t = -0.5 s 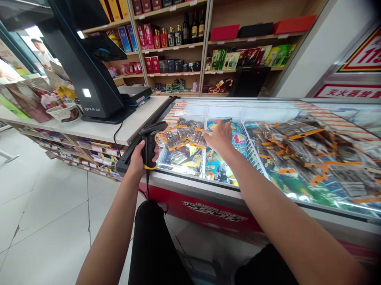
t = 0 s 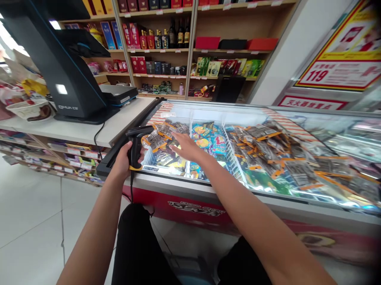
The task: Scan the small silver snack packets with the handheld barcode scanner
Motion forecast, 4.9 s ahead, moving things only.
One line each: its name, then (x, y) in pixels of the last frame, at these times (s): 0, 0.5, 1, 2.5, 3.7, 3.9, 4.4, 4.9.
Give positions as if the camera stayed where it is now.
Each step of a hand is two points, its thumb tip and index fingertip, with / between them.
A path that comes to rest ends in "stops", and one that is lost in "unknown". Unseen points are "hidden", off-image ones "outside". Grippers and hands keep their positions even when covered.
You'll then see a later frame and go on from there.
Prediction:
black and yellow barcode scanner: (136, 142) (140, 143) (137, 142) (140, 143) (141, 144) (141, 143) (141, 145) (151, 150)
silver snack packet with orange ends: hidden (241, 137) (210, 124) (187, 135) hidden hidden hidden hidden
silver snack packet with orange ends: hidden hidden hidden hidden (223, 137) (214, 136) (202, 131) (198, 133)
left hand: (134, 139)/(140, 148) (137, 143)/(141, 148) (135, 142)/(141, 149) (139, 143)/(141, 151) (140, 144)/(143, 152) (140, 144)/(143, 153) (139, 146)/(143, 151) (146, 152)/(153, 157)
right hand: (170, 146)/(169, 134) (235, 136)/(238, 135) (211, 106)/(205, 117) (186, 134)/(197, 123) (214, 137)/(219, 136) (209, 140)/(218, 138) (196, 130)/(200, 126) (191, 132)/(192, 128)

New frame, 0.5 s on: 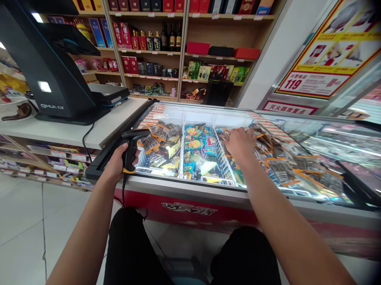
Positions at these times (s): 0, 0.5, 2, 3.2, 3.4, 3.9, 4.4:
black and yellow barcode scanner: (132, 144) (130, 144) (133, 145) (134, 146) (134, 145) (134, 147) (144, 151)
silver snack packet with orange ends: (230, 139) (202, 126) (179, 136) hidden hidden hidden hidden
silver snack packet with orange ends: hidden hidden hidden (214, 138) (205, 138) (194, 133) (190, 134)
left hand: (130, 144)/(134, 150) (128, 144)/(134, 150) (132, 145)/(134, 152) (133, 146)/(136, 154) (133, 146)/(135, 154) (131, 148)/(136, 153) (139, 154)/(146, 158)
right hand: (224, 137)/(227, 137) (202, 109)/(197, 119) (179, 136)/(189, 125) (206, 138)/(210, 137) (201, 141)/(209, 139) (189, 132)/(192, 128) (184, 133)/(185, 129)

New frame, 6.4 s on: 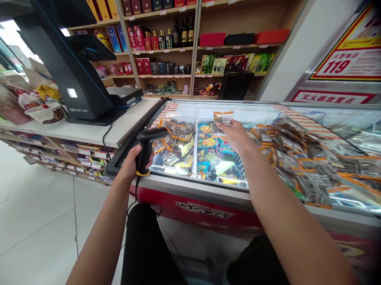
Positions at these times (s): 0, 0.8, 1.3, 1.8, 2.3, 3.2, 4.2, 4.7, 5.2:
black and yellow barcode scanner: (147, 144) (153, 147) (150, 144) (150, 145) (158, 150) (145, 143) (148, 144) (158, 149) (145, 143)
silver snack packet with orange ends: (223, 120) (196, 129) (194, 136) (194, 136) hidden hidden hidden hidden hidden
silver snack packet with orange ends: hidden hidden (233, 141) (221, 127) (199, 131) (187, 142) (187, 142) hidden hidden
silver snack packet with orange ends: hidden hidden hidden hidden hidden hidden (210, 131) (200, 131) (196, 131)
left hand: (144, 145)/(149, 152) (149, 147)/(153, 156) (148, 144)/(151, 155) (148, 145)/(150, 153) (153, 153)/(156, 160) (144, 140)/(148, 149) (145, 144)/(150, 153) (153, 151)/(153, 160) (144, 142)/(148, 152)
right hand: (214, 125)/(219, 124) (191, 127)/(191, 125) (223, 138)/(228, 136) (216, 135)/(222, 131) (196, 123)/(196, 121) (212, 130)/(218, 125) (206, 132)/(211, 129) (196, 130)/(201, 127) (196, 129)/(200, 128)

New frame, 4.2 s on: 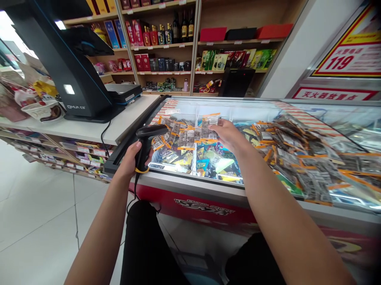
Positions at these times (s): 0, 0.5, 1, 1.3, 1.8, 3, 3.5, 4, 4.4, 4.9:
black and yellow barcode scanner: (146, 141) (157, 146) (143, 140) (144, 140) (148, 142) (208, 131) (196, 133) (202, 144) (202, 143) (170, 118)
silver snack packet with orange ends: (210, 127) (200, 128) (195, 128) (189, 137) (187, 135) hidden hidden hidden hidden hidden
silver snack packet with orange ends: hidden hidden hidden hidden hidden (282, 148) (242, 123) (229, 128) (228, 129) (213, 134)
left hand: (143, 141)/(149, 150) (151, 148)/(152, 157) (142, 139)/(147, 149) (143, 138)/(147, 147) (147, 141)/(149, 150) (207, 122)/(211, 135) (195, 134)/(195, 138) (202, 150)/(200, 149) (200, 144)/(197, 149) (167, 106)/(176, 124)
right hand: (206, 129)/(211, 126) (196, 127)/(201, 124) (196, 126)/(200, 125) (195, 125)/(195, 127) (245, 133)/(251, 126) (268, 146)/(277, 140) (241, 110)/(242, 116) (225, 124)/(229, 117) (223, 123)/(226, 120) (213, 132)/(218, 127)

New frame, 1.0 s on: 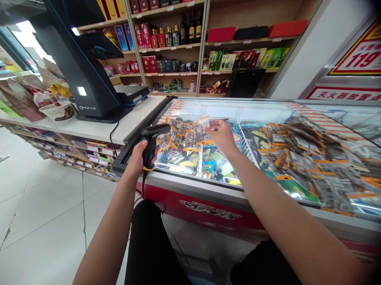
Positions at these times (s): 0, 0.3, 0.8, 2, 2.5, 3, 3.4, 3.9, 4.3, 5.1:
black and yellow barcode scanner: (151, 140) (151, 140) (156, 142) (217, 132) (205, 135) (211, 146) (210, 145) (178, 119) (188, 120) (191, 124)
silver snack packet with orange ends: (203, 129) (196, 138) (194, 136) hidden hidden hidden hidden hidden hidden hidden
silver snack packet with orange ends: hidden hidden hidden (297, 152) (252, 125) (238, 130) (237, 131) (221, 135) (200, 143) hidden
left hand: (150, 139)/(154, 150) (150, 138)/(154, 147) (155, 142)/(156, 151) (216, 124)/(219, 137) (203, 136)/(203, 139) (211, 152)/(207, 151) (209, 146)/(204, 151) (175, 108)/(184, 125) (184, 111)/(190, 123) (187, 114)/(194, 126)
right hand: (203, 127)/(207, 126) (202, 126)/(202, 128) (255, 135)/(261, 128) (281, 149)/(291, 143) (251, 111)/(252, 118) (234, 126)/(238, 119) (231, 125)/(234, 121) (221, 134)/(226, 128) (204, 147)/(199, 139) (262, 148)/(276, 146)

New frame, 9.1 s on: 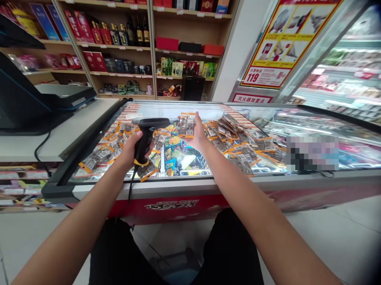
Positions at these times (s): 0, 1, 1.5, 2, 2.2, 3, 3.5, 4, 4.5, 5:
black and yellow barcode scanner: (148, 135) (156, 144) (141, 131) (142, 131) (141, 131) (147, 133) (155, 143) (157, 145) (142, 131) (140, 130)
silver snack packet with orange ends: (187, 125) (183, 128) (174, 143) (161, 144) (159, 144) (159, 144) hidden hidden hidden hidden
silver snack packet with orange ends: hidden hidden hidden hidden hidden (214, 126) (194, 133) (193, 135) (187, 143) (177, 151)
left hand: (144, 131)/(149, 140) (154, 139)/(157, 152) (138, 127)/(145, 138) (137, 125)/(145, 137) (137, 126)/(145, 137) (143, 128)/(149, 140) (152, 137)/(160, 151) (155, 139)/(158, 155) (138, 124)/(147, 136) (135, 122)/(144, 136)
right hand: (193, 105)/(177, 117) (190, 112)/(177, 122) (177, 130)/(179, 129) (166, 140)/(167, 146) (196, 127)/(195, 124) (219, 118)/(219, 120) (203, 102)/(204, 119) (196, 115)/(202, 126) (190, 110)/(191, 122) (178, 142)/(182, 149)

